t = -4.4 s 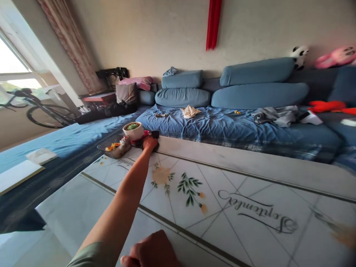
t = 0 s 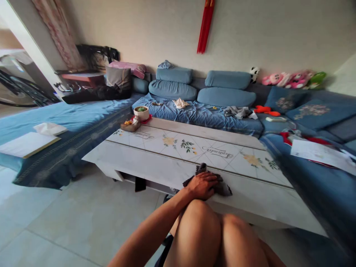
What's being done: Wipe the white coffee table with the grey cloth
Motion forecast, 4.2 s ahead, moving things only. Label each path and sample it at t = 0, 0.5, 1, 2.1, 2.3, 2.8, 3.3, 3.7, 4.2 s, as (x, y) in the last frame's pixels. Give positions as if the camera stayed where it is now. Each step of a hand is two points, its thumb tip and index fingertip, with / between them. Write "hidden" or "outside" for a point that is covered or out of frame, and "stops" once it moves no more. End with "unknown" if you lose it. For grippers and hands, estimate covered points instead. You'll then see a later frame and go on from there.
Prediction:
grey cloth: (210, 183) (128, 151) (222, 174) (230, 184) (203, 167) (187, 144) (176, 128) (205, 132) (213, 133)
left hand: (211, 190)/(216, 181) (136, 150)/(136, 148) (221, 178)/(226, 171) (222, 169)/(229, 163) (183, 144)/(184, 139) (185, 142)/(183, 136) (184, 142)/(184, 136) stops

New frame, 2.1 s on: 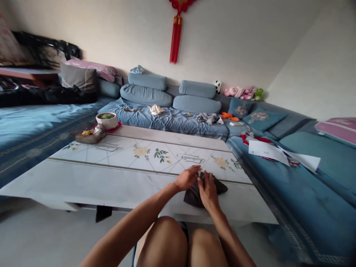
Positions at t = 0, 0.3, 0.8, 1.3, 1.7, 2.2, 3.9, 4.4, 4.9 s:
grey cloth: (204, 191) (178, 176) (162, 152) (150, 136) (180, 138) (187, 138) (253, 206) (209, 207) (191, 184)
left hand: (195, 176)/(201, 169) (156, 153)/(158, 147) (159, 150)/(157, 144) (158, 151)/(158, 144) (155, 151)/(156, 145) (155, 150)/(156, 144) (147, 159)/(147, 154) (140, 165)/(139, 159) (141, 165)/(140, 160)
right hand: (199, 179)/(204, 171) (169, 172)/(173, 163) unknown

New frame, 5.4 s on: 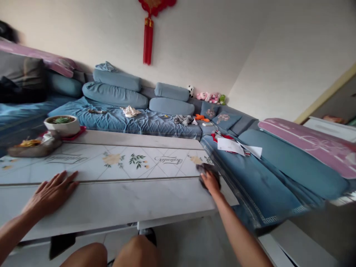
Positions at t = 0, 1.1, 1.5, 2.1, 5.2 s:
grey cloth: (209, 177) (200, 157) (89, 158) (195, 152) (216, 193)
right hand: (201, 174)/(200, 170) (193, 154)/(196, 154) (80, 161)/(84, 156) (189, 148)/(190, 149) (209, 188)/(209, 184)

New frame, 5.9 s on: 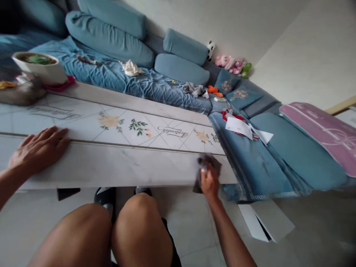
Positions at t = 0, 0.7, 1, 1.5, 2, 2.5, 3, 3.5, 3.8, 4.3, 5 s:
grey cloth: (207, 172) (139, 155) (207, 151) (121, 140) (195, 134) (123, 147) (181, 125) (143, 160) (192, 140) (131, 149) (152, 122)
right hand: (202, 169)/(205, 163) (132, 161)/(132, 150) (200, 148)/(204, 145) (115, 143)/(116, 133) (190, 132)/(194, 131) (117, 153)/(116, 142) (172, 119)/(175, 120) (138, 170)/(135, 158) (185, 138)/(188, 133) (124, 154)/(124, 143) (144, 121)/(151, 120)

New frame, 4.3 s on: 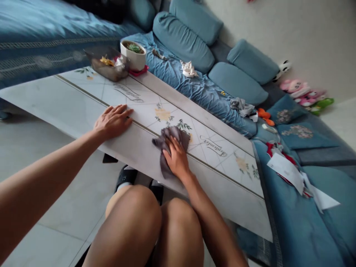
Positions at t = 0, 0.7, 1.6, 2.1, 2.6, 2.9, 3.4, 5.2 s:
grey cloth: (173, 148) (196, 129) (185, 127) (236, 172) (164, 135) (221, 189) (223, 132) (256, 219)
right hand: (166, 150)/(168, 140) (191, 125)/(195, 126) (179, 126)/(183, 123) (229, 166)/(233, 160) (160, 134)/(164, 126) (213, 184)/(217, 173) (213, 122)/(217, 126) (256, 214)/(256, 207)

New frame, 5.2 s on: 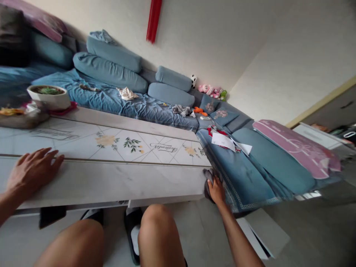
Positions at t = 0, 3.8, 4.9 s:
grey cloth: (212, 184) (202, 164) (192, 161)
left hand: (63, 164)/(61, 151) (148, 224)/(144, 224) unknown
right hand: (209, 180)/(210, 176) (198, 161)/(201, 159) (187, 160)/(189, 157)

